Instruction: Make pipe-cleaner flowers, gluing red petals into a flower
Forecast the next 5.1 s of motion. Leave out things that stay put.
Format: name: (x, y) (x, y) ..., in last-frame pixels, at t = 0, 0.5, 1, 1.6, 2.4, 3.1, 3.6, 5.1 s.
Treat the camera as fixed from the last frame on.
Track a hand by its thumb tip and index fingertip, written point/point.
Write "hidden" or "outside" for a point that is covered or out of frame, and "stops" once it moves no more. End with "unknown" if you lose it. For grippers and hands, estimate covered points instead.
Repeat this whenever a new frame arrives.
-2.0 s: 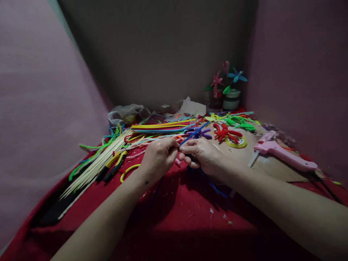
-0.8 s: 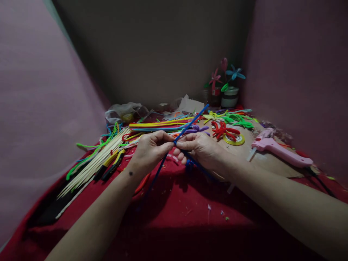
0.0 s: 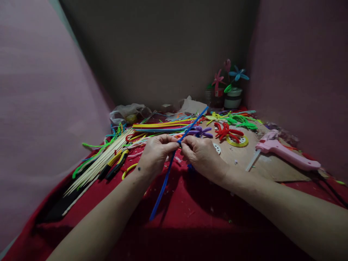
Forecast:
long blue pipe cleaners twisted together: (179, 143) (179, 143) (179, 143) (179, 141) (186, 137) (172, 143) (162, 139) (175, 127)
left hand: (181, 145)/(179, 144) (181, 143)/(179, 142) (179, 144)/(178, 147) (179, 141)/(179, 141) (183, 148)/(185, 138) (183, 139)/(187, 138) (154, 120)/(160, 124) (173, 120)/(173, 125)
right hand: (183, 145)/(184, 154) (185, 145)/(186, 153) (185, 148)/(184, 156) (179, 142)/(177, 145) (185, 135)/(190, 141) (178, 155)/(179, 160) (165, 142)/(163, 147) (181, 135)/(182, 140)

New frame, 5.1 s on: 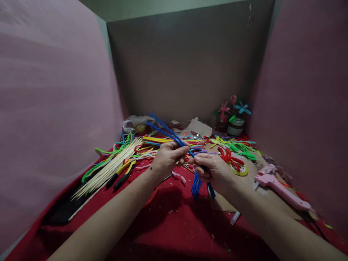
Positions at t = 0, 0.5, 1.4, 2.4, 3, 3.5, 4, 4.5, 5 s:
long blue pipe cleaners twisted together: (190, 152) (176, 147) (189, 166) (191, 164) (194, 164) stops
left hand: (190, 147)/(188, 149) (178, 142)/(174, 148) (190, 156)/(186, 160) (195, 158)/(188, 163) (195, 167)/(195, 166) (197, 167)/(196, 168) (196, 166)/(196, 166) (197, 163)/(195, 167) (193, 160)/(192, 163)
right hand: (195, 160)/(195, 165) (201, 158)/(195, 166) (188, 169)/(188, 174) (192, 166)/(195, 176) (195, 165)/(198, 172) (196, 165)/(200, 175) (196, 165)/(199, 173) (196, 164)/(198, 175) (197, 163)/(198, 169)

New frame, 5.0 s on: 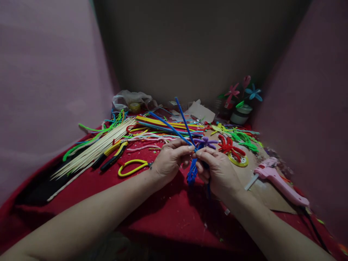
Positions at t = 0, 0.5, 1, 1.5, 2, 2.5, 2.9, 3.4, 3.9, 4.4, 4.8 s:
long blue pipe cleaners twisted together: (195, 150) (197, 152) (194, 154) (194, 157) (194, 159) (197, 159) (194, 156) (190, 152) (191, 153) (191, 158) (193, 159)
left hand: (194, 148)/(192, 151) (195, 153)/(199, 153) (194, 155)/(193, 154) (194, 159)/(191, 160) (192, 161)/(190, 168) (197, 163)/(197, 166) (192, 161)/(192, 164) (189, 153)/(190, 156) (191, 155)/(192, 155) (191, 160)/(193, 157) (192, 162)/(195, 162)
right hand: (198, 152)/(198, 158) (197, 155)/(200, 160) (196, 158)/(201, 164) (195, 161)/(200, 166) (199, 162)/(201, 174) (201, 165)/(204, 169) (195, 159)/(202, 169) (191, 155)/(192, 162) (192, 154)/(194, 160) (192, 159)/(199, 162) (195, 162)/(201, 163)

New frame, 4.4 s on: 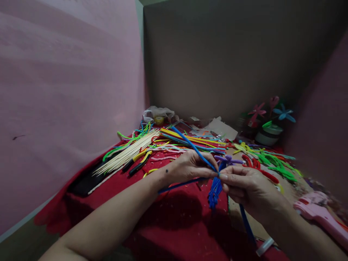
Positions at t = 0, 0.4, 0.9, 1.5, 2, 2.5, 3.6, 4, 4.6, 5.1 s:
long blue pipe cleaners twisted together: (218, 174) (220, 176) (221, 175) (228, 167) (223, 174) (221, 173) (209, 172) (216, 176) (218, 177) (217, 183)
left hand: (218, 176)/(220, 174) (220, 179)/(222, 180) (219, 177)/(222, 182) (218, 166)/(221, 162) (226, 175)/(219, 182) (222, 174)/(219, 178) (206, 168)/(204, 165) (216, 177)/(215, 170) (216, 175)/(214, 179) (211, 188)/(213, 193)
right hand: (219, 175)/(225, 180) (222, 179)/(228, 182) (223, 176)/(225, 182) (229, 169)/(235, 172) (226, 180)/(232, 190) (227, 178)/(221, 181) (217, 188)/(220, 193) (215, 174)/(220, 181) (218, 175)/(222, 181) (222, 178)/(214, 178)

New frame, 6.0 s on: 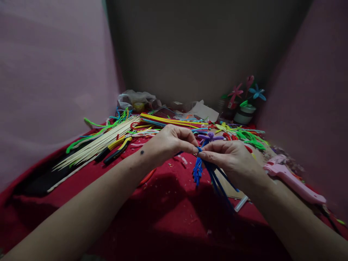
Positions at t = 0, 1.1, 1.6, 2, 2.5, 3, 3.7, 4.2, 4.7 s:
long blue pipe cleaners twisted together: (207, 162) (212, 167) (209, 167) (199, 155) (195, 156) (194, 154) (194, 151) (193, 151) (191, 148)
left hand: (199, 152)/(198, 150) (196, 143)/(194, 147) (199, 138)/(194, 148) (197, 136)/(191, 142) (195, 137)/(187, 146) (195, 138)/(186, 143) (196, 141)/(189, 145) (189, 131)/(180, 135) (184, 129)/(176, 137)
right hand: (200, 154)/(200, 159) (196, 156)/(199, 165) (196, 157)/(196, 163) (195, 158)/(195, 163) (192, 161)/(193, 168) stops

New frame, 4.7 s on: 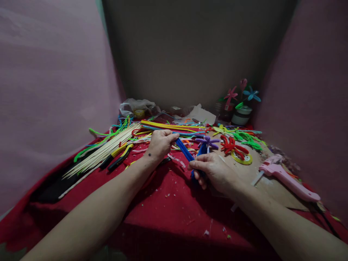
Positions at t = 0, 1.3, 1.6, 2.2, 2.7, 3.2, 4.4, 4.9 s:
long blue pipe cleaners twisted together: (187, 153) (195, 161) (198, 157) (195, 148) (195, 153) (205, 156) (196, 157) (196, 161)
left hand: (181, 135)/(174, 143) (193, 163)/(192, 169) (191, 157)/(192, 161) (192, 150)/(192, 153) (191, 155)/(194, 159) (200, 159)/(200, 161) (193, 159)/(195, 162) (193, 160)/(190, 166)
right hand: (189, 163)/(190, 170) (192, 165)/(200, 173) (202, 143)/(200, 163) (200, 149)/(202, 152) (200, 152)/(197, 157) (203, 154)/(204, 153) (198, 157)/(196, 162) (198, 165)/(198, 167)

